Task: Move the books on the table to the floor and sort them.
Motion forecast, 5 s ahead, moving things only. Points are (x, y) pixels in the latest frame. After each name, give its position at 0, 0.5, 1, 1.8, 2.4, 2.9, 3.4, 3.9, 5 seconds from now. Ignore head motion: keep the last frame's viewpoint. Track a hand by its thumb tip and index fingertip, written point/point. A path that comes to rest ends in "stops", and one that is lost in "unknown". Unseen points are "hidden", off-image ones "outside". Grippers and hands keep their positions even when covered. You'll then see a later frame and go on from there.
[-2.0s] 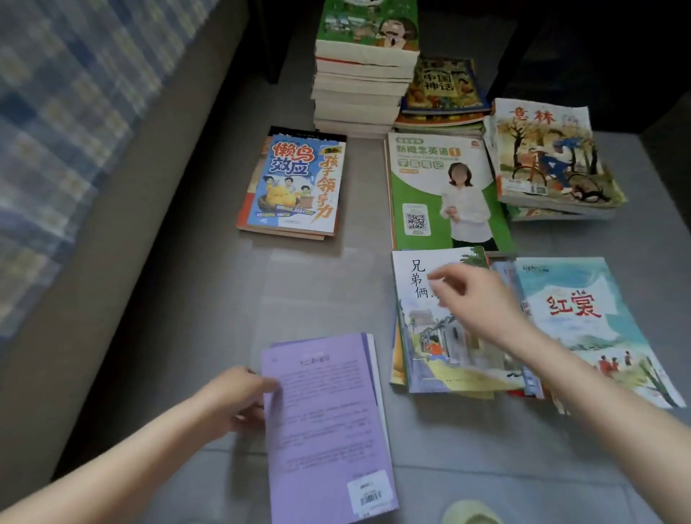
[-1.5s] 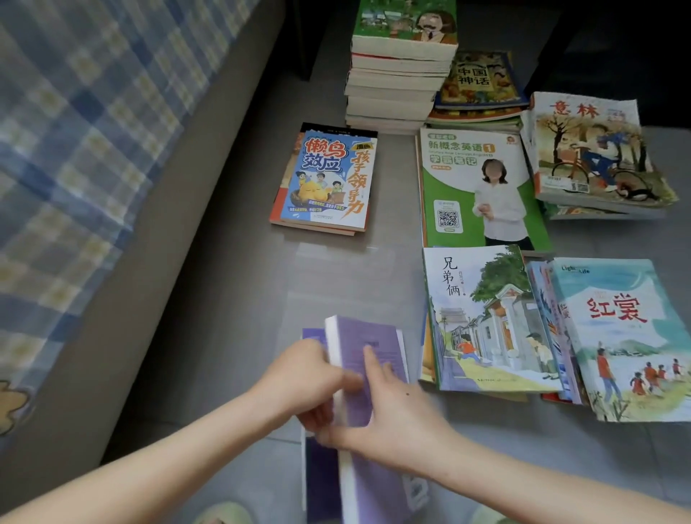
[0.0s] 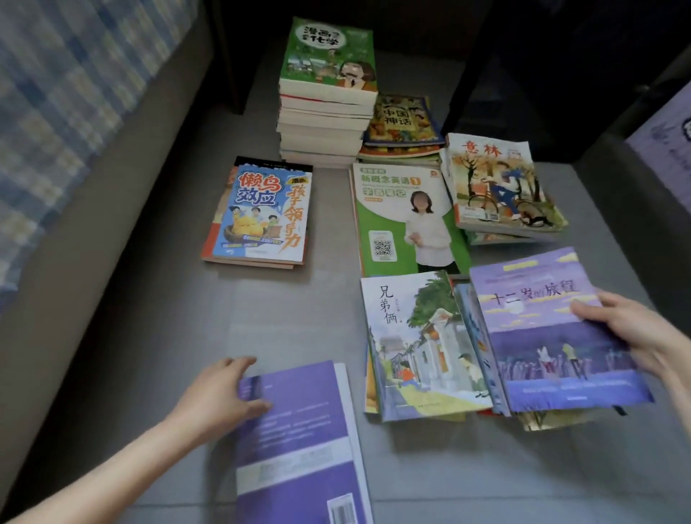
lavender novel with two children on the cover: (556, 330) (532, 338) stops
purple and white human body book: (297, 448) (302, 458) (287, 372) (323, 438) (283, 208) (250, 212) stops
white book with a girl on the cover: (354, 443) (354, 443) (354, 443) (354, 443) (257, 413) (277, 293) (414, 323) (541, 315) (541, 315)
left hand: (272, 399)/(253, 353) (276, 418)/(248, 388) (272, 321)/(269, 348) (260, 417)/(243, 425) (226, 328)/(222, 340) (265, 283)/(262, 290) (278, 301)/(276, 313) (334, 247)/(336, 249) (266, 240)/(280, 235)
right hand: (567, 309)/(560, 302) (327, 378)/(330, 361) (289, 400)/(288, 356) (337, 403)/(342, 397) (306, 189)/(315, 185) (296, 324)/(293, 289) (442, 290)/(429, 268) (560, 274)/(569, 261) (341, 307)/(343, 290)

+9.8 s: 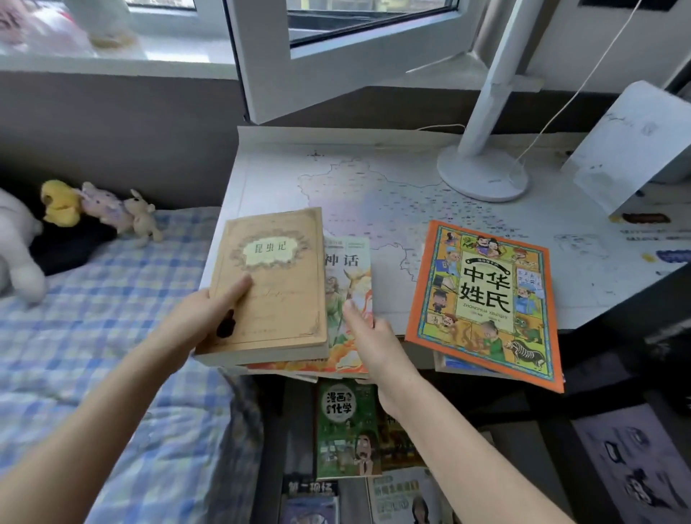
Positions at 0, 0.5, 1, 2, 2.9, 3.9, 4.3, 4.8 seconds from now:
thick tan book: (268, 283) (307, 278) (450, 234) (494, 288) (531, 473) outside outside outside
Greek mythology book: (345, 303) (286, 358) (424, 332) (453, 363) outside outside outside hidden
large orange-bordered picture book: (487, 300) (487, 300) (487, 300) (544, 397) outside outside outside outside
left hand: (251, 275)/(245, 304) (280, 280)/(279, 306) (419, 235)/(416, 265) (454, 279)/(469, 310) outside/(426, 474) outside outside outside
right hand: (344, 295)/(363, 311) (299, 318)/(309, 313) (460, 287)/(459, 273) (537, 326)/(505, 339) outside/(550, 482) outside outside outside

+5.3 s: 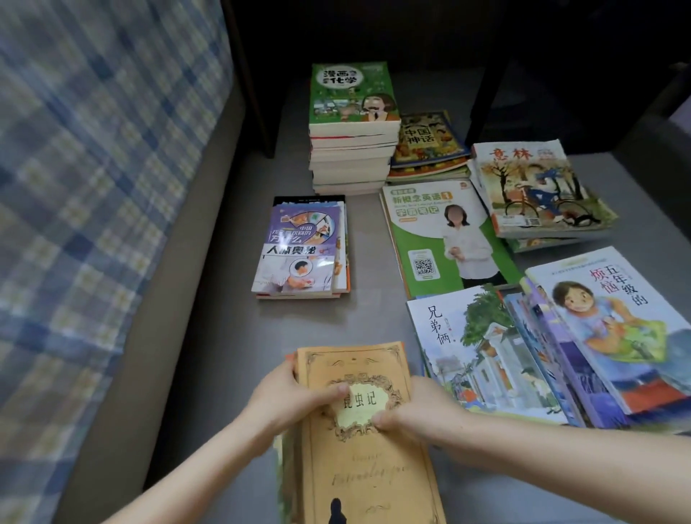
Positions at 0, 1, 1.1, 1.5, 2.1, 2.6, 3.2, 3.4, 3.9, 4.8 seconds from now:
thick tan book: (365, 438) (305, 225) (309, 234) stops
Greek mythology book: hidden (352, 423) (352, 423) (348, 440) (466, 329) (477, 335) (477, 335) (477, 335) hidden hidden
book with a volcano cover: hidden (287, 416) (287, 416) (307, 435) (339, 464) (342, 461) (380, 405) (446, 356) (493, 350) hidden
green book with a caveman cover: hidden (274, 424) (274, 424) hidden hidden hidden (297, 439) (324, 437) (369, 404) (493, 345)
large orange-bordered picture book: (352, 357) (352, 357) (352, 357) (352, 357) (352, 357) (352, 357) (352, 357) (352, 357) (352, 357) (357, 400)
left hand: (355, 387)/(332, 369) (263, 268)/(261, 271) (266, 301)/(266, 307) (316, 366)/(301, 353) (298, 397)/(282, 400) (313, 381)/(302, 389) (292, 345)/(290, 358) (289, 343)/(289, 358) (319, 302)/(324, 316) (330, 335)/(329, 333)
right hand: (369, 424)/(374, 403) (317, 254)/(319, 250) (338, 265)/(335, 261) (373, 395)/(371, 357) (473, 246)/(465, 246) (381, 386)/(375, 344) (408, 344)/(401, 339) (462, 284)/(446, 284) (386, 335)/(398, 279) (389, 355)/(396, 312)

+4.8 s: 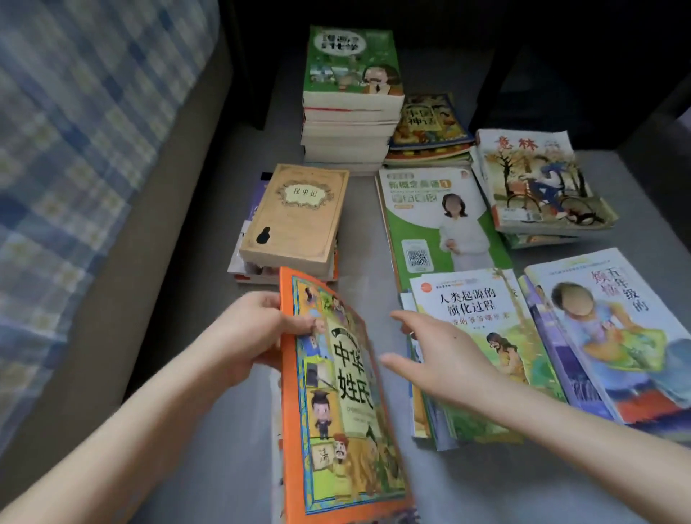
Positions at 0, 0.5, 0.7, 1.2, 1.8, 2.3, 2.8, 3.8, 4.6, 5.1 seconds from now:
large orange-bordered picture book: (340, 394) (463, 178) (515, 148) (427, 108) stops
Chinese mythology book with a red figure and blue waves: outside outside outside outside outside (333, 441) (498, 335) (492, 341) stops
pale green book with a tree and red title: hidden hidden hidden hidden hidden (282, 496) (332, 439) (626, 305) (624, 321) (624, 321)
left hand: (315, 325)/(314, 322) (366, 177)/(357, 181) (335, 208)/(325, 190) (296, 254)/(319, 215) (276, 301)/(270, 297) (263, 404)/(280, 410) (322, 414)/(286, 411) (586, 272)/(561, 261) (397, 230)/(394, 236) (416, 252)/(412, 253)
right hand: (379, 349)/(389, 303) (553, 201)/(548, 194) (577, 170)/(568, 169) (475, 156)/(473, 150) (377, 367)/(374, 361) (343, 400)/(350, 384) (517, 307)/(517, 307) outside (486, 217)/(486, 214) (453, 262)/(443, 242)

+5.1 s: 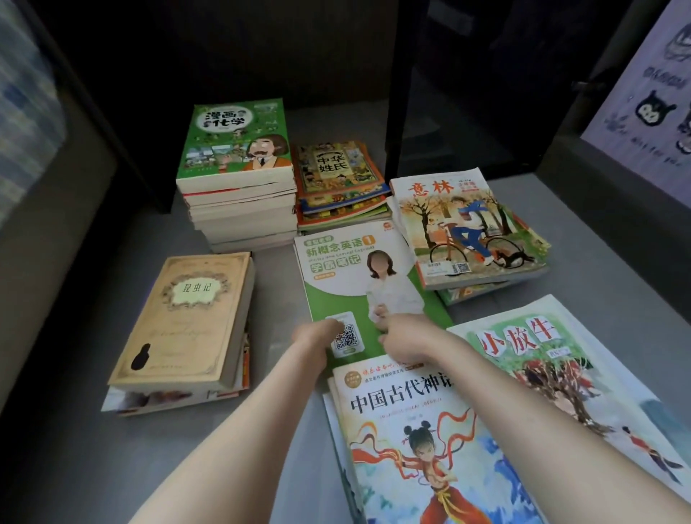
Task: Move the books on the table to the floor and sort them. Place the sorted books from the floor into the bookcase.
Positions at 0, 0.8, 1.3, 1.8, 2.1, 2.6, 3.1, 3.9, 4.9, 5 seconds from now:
bundle of English workbooks with a green cover: (365, 286) (322, 268) (231, 214) hidden hidden hidden hidden hidden hidden hidden
left hand: (342, 333)/(339, 335) (326, 266)/(307, 259) (237, 208)/(225, 214) unknown
right hand: (384, 338)/(374, 312) (358, 316)/(345, 255) (313, 264)/(288, 214) unknown

